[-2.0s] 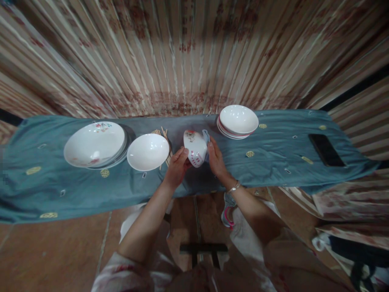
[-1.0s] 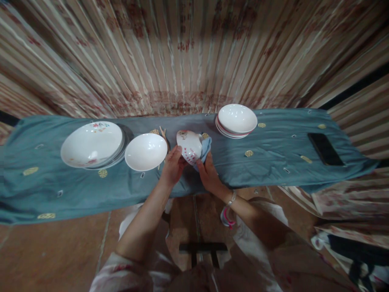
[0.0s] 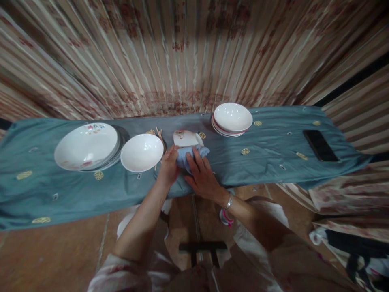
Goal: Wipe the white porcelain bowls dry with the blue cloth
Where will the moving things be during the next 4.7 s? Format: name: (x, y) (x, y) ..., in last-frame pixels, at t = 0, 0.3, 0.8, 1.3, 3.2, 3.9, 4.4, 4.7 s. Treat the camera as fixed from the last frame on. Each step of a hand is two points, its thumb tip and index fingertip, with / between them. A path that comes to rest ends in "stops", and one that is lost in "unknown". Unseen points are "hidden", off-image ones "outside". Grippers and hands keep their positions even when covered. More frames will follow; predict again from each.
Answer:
small white porcelain bowl with red pattern: (186, 142) (187, 141) (193, 155) (199, 153) (187, 147) (180, 145) stops
light blue cloth: (190, 156) (190, 152) (192, 142) (197, 135) (206, 147) (196, 145) (189, 153) (186, 153)
left hand: (182, 147)/(182, 147) (183, 151)/(185, 151) (192, 156)/(195, 160) (196, 158)/(203, 160) (171, 144)/(176, 142) (165, 143)/(170, 136) (168, 143)/(173, 138) (173, 143)/(178, 143)
right hand: (184, 176)/(184, 153) (184, 169)/(182, 151) (192, 152)/(187, 135) (207, 133)/(193, 129) (207, 136)/(196, 134) (191, 160)/(199, 143) (181, 172)/(186, 149) (180, 171)/(178, 154)

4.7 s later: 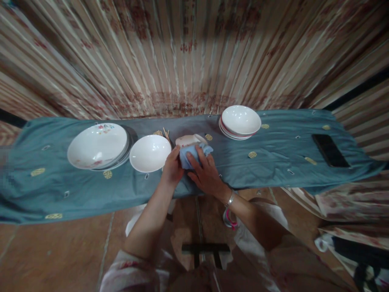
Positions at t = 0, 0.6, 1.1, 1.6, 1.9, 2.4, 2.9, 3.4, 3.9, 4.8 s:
small white porcelain bowl with red pattern: (188, 144) (192, 143) (194, 150) stops
light blue cloth: (194, 154) (196, 150) (199, 145) (200, 140) (203, 137) (208, 141) (208, 144) (206, 146) (205, 141) (210, 141)
left hand: (181, 144)/(186, 145) (186, 146)/(190, 147) (192, 149)/(191, 151) (193, 147)/(195, 149) (193, 148)/(194, 148) (191, 147)/(193, 149) (188, 146)/(191, 149) (188, 146)/(191, 148) stops
right hand: (188, 173)/(186, 155) (191, 165)/(189, 148) (197, 156)/(194, 140) (205, 148)/(200, 135) (209, 145)/(205, 134) (211, 149)/(209, 139) (210, 156)/(208, 146) (211, 154)/(206, 147) (207, 153)/(205, 139) (209, 151)/(206, 146)

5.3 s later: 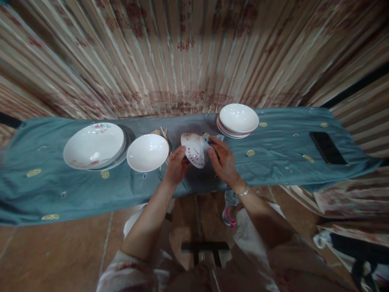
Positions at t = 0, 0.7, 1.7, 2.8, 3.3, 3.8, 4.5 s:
small white porcelain bowl with red pattern: (194, 150) (193, 150) (194, 149) (199, 151) (199, 151) (201, 150) (205, 149)
light blue cloth: (208, 143) (204, 139) (209, 142) (209, 139) (215, 146) (217, 155) (218, 165)
left hand: (188, 145)/(190, 148) (189, 145)/(191, 148) (188, 145)/(190, 148) (197, 150)/(198, 152) (194, 149)/(196, 151) (197, 150)/(200, 152) (205, 154)/(210, 155)
right hand: (210, 150)/(204, 147) (204, 151)/(203, 138) (209, 150)/(204, 147) (209, 143)/(206, 136) (206, 145)/(207, 139) (208, 148)/(220, 160) (214, 150)/(227, 164)

